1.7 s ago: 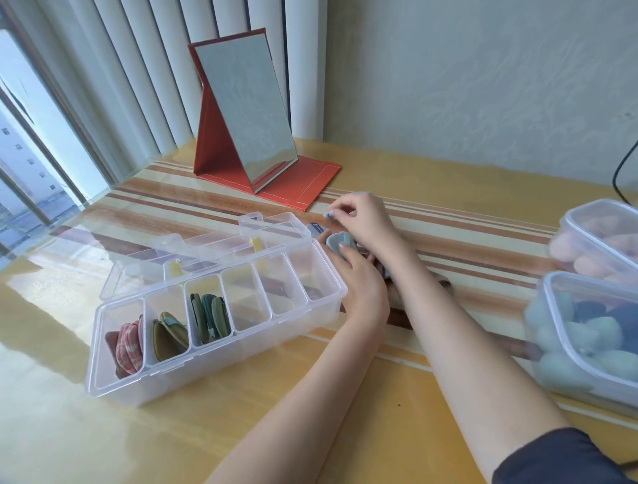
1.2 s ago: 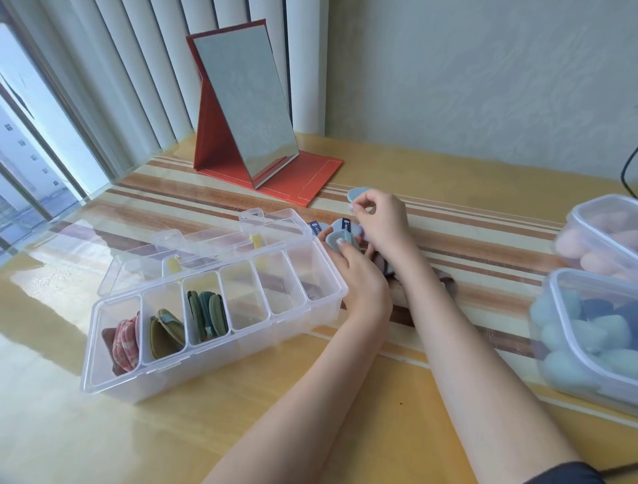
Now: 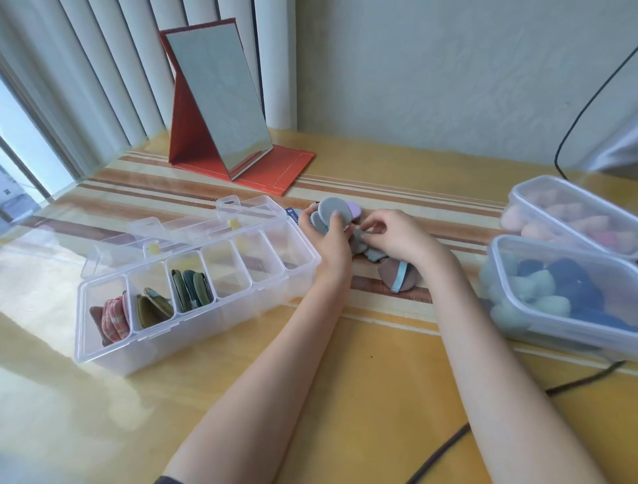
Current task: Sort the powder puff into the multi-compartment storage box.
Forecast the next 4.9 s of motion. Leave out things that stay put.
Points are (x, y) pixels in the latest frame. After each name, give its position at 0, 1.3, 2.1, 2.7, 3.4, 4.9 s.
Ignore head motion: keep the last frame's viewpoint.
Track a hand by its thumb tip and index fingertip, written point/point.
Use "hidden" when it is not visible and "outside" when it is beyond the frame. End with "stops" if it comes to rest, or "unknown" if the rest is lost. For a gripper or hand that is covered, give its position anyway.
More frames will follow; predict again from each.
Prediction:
clear multi-compartment storage box: (201, 289) (201, 289) (197, 296) (271, 293) (267, 298) (267, 298)
stack of gray-blue powder puffs: (325, 218) (331, 209) (242, 152) (280, 219) (266, 210) (262, 194)
round gray-blue powder puff: (335, 211) (339, 204) (252, 150) (288, 224) hidden (264, 181)
gray puff with light blue ribbon: (360, 242) (365, 240) (296, 265) (357, 286) (309, 210) (291, 219)
left hand: (336, 215)/(323, 209) (337, 212)/(333, 195) (241, 161)/(242, 132) (276, 222)/(287, 207) (290, 218)/(286, 205) (286, 208)/(287, 195)
right hand: (360, 234)/(361, 228) (370, 223)/(368, 222) (294, 236)/(270, 260) (343, 260)/(318, 279) (308, 200)/(313, 198) (288, 208)/(304, 205)

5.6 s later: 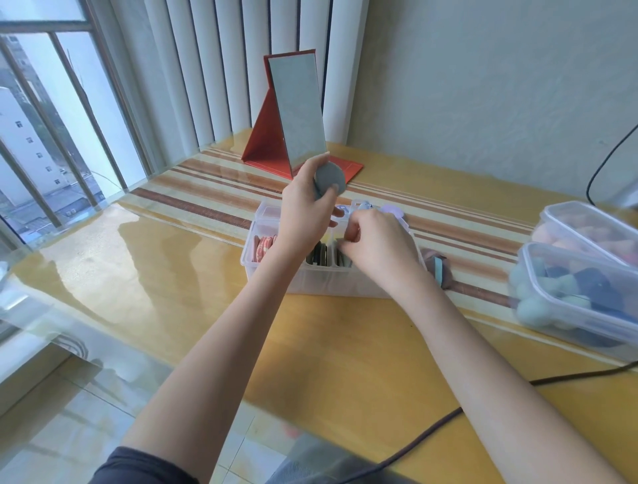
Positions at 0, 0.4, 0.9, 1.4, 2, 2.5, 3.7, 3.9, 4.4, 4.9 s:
stack of gray-blue powder puffs: (329, 181) (337, 186) (330, 195) (342, 197) hidden hidden hidden hidden hidden hidden
round gray-blue powder puff: (330, 180) (338, 185) (360, 227) (351, 256) stops
gray-blue puff with light blue ribbon: hidden hidden hidden (344, 198) (369, 212) (365, 230) (364, 232) (360, 228) (356, 250) (354, 251)
left hand: (328, 188)/(328, 153) (333, 190)/(340, 164) (324, 187)/(336, 174) (333, 188)/(347, 170) (345, 208)/(343, 220) (354, 261)/(346, 233) (338, 235)/(336, 228) (327, 230)/(329, 234) (334, 234)/(333, 232) (349, 213)/(360, 199)
right hand: (342, 235)/(352, 246) (362, 193)/(361, 218) (365, 209)/(369, 214) (351, 205)/(357, 237) (378, 198)/(374, 198) (367, 210)/(364, 210) (359, 220)/(370, 215) (358, 214)/(367, 211) (362, 228)/(376, 243) (340, 222)/(348, 246)

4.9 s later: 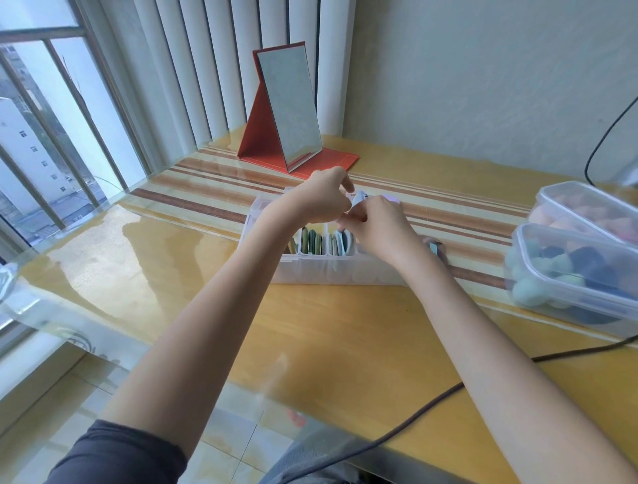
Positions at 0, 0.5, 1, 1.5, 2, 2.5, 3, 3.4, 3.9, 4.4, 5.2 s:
stack of gray-blue powder puffs: hidden (341, 188) (315, 192) (328, 203) (330, 207) (325, 207) (342, 199) (364, 206) (358, 213) (346, 228) (340, 242)
left hand: (342, 202)/(352, 189) (354, 207)/(349, 186) (318, 200)/(314, 205) (325, 214)/(321, 207) (327, 216)/(322, 210) (321, 217)/(317, 210) (348, 210)/(339, 192) (355, 232)/(344, 206) (346, 227)/(346, 238) (332, 225)/(336, 215) (319, 217)/(336, 218)
right hand: (333, 212)/(343, 236) (350, 182)/(352, 206) (338, 246)/(329, 231) (333, 238)/(331, 235) (331, 227)/(335, 225) (341, 212)/(341, 219) (342, 201)/(347, 195) (369, 197)/(383, 204) (355, 209)/(367, 211) (345, 227)/(348, 231) (347, 213)/(352, 228)

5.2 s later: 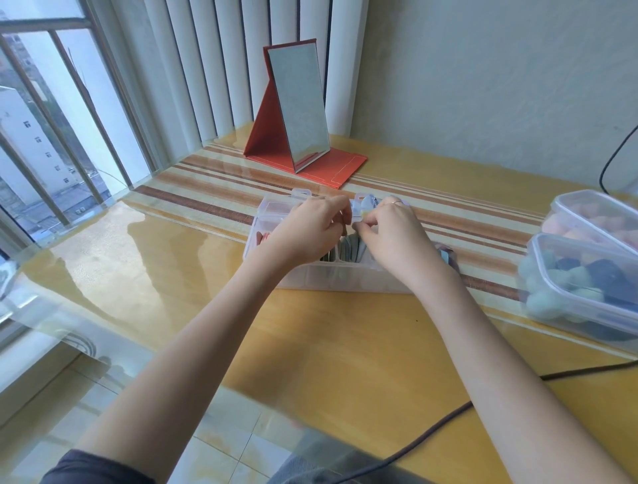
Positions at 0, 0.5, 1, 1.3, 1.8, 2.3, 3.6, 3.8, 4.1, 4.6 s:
stack of gray-blue powder puffs: (349, 247) (356, 243) (357, 241) (360, 240) (358, 239) (357, 244) (355, 246) stops
left hand: (328, 221)/(345, 222) (329, 220)/(344, 215) (351, 256)/(355, 218) (352, 258)/(357, 222) (352, 258)/(359, 223) (353, 254)/(360, 226) (350, 249)/(353, 233) (351, 247)/(348, 226) (350, 245)/(350, 231) (347, 239)/(353, 238)
right hand: (357, 218)/(361, 233) (344, 249)/(342, 237) (337, 256)/(340, 243) (339, 252)/(342, 249) (342, 240)/(345, 236) (361, 230)/(358, 229) (379, 220)/(351, 233) (383, 233)/(360, 239) (379, 228)/(357, 242) (382, 225)/(344, 233)

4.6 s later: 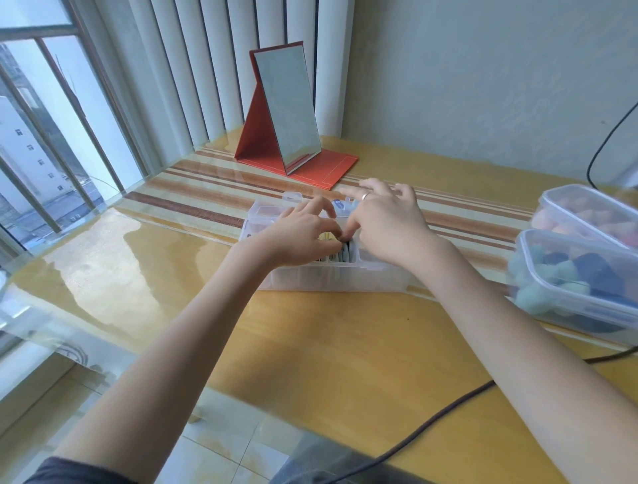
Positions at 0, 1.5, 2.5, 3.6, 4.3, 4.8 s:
clear multi-compartment storage box: (326, 267) (290, 260) stops
stack of gray-blue powder puffs: (345, 250) (307, 240) stops
purple powder puff: (390, 204) (390, 204) (390, 204) (390, 204) (379, 205) (354, 171)
gray puff with navy ribbon: hidden (366, 206) (351, 190) (335, 181) (333, 189) (327, 178)
blue puff with navy ribbon: hidden hidden (342, 190) (326, 190) (323, 178) (315, 169)
left hand: (337, 240)/(343, 239) (267, 232)/(290, 220) (343, 179)/(345, 176) (332, 162)/(338, 173) (337, 182)/(338, 177) (325, 181)/(329, 154)
right hand: (371, 225)/(334, 234) (344, 225)/(330, 217) (348, 167)/(345, 180) (333, 169)/(337, 165) (377, 210)/(376, 199) (350, 169)/(354, 160)

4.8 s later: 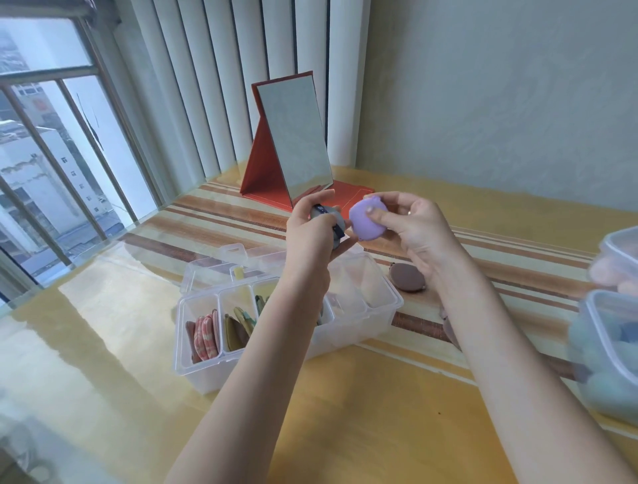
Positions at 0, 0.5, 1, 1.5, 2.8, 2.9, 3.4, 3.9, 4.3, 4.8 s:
purple powder puff: (367, 218) (340, 277) (336, 302) hidden hidden hidden hidden hidden hidden hidden
gray puff with navy ribbon: (334, 226) (283, 236) (332, 257) (341, 264) (336, 306) (336, 306) (336, 306) (336, 306) hidden hidden
blue puff with navy ribbon: (321, 214) (279, 238) (327, 256) (333, 253) (331, 257) (331, 257) (331, 261) (348, 291) (344, 303) (337, 299)
left hand: (332, 228)/(337, 196) (293, 235)/(293, 221) (337, 250)/(339, 232) (343, 244)/(332, 251) (325, 260)/(338, 238) (327, 265)/(338, 237) (330, 269)/(340, 235) (328, 267)/(328, 228) (314, 268)/(336, 250) (319, 265)/(334, 254)
right hand: (363, 212)/(367, 202) (331, 267)/(357, 270) (339, 288)/(338, 305) (341, 261)/(354, 256) (318, 250)/(329, 248) (317, 257)/(331, 249) (325, 265)/(321, 249) (334, 278)/(350, 275) (334, 286)/(344, 276) (334, 306)/(327, 290)

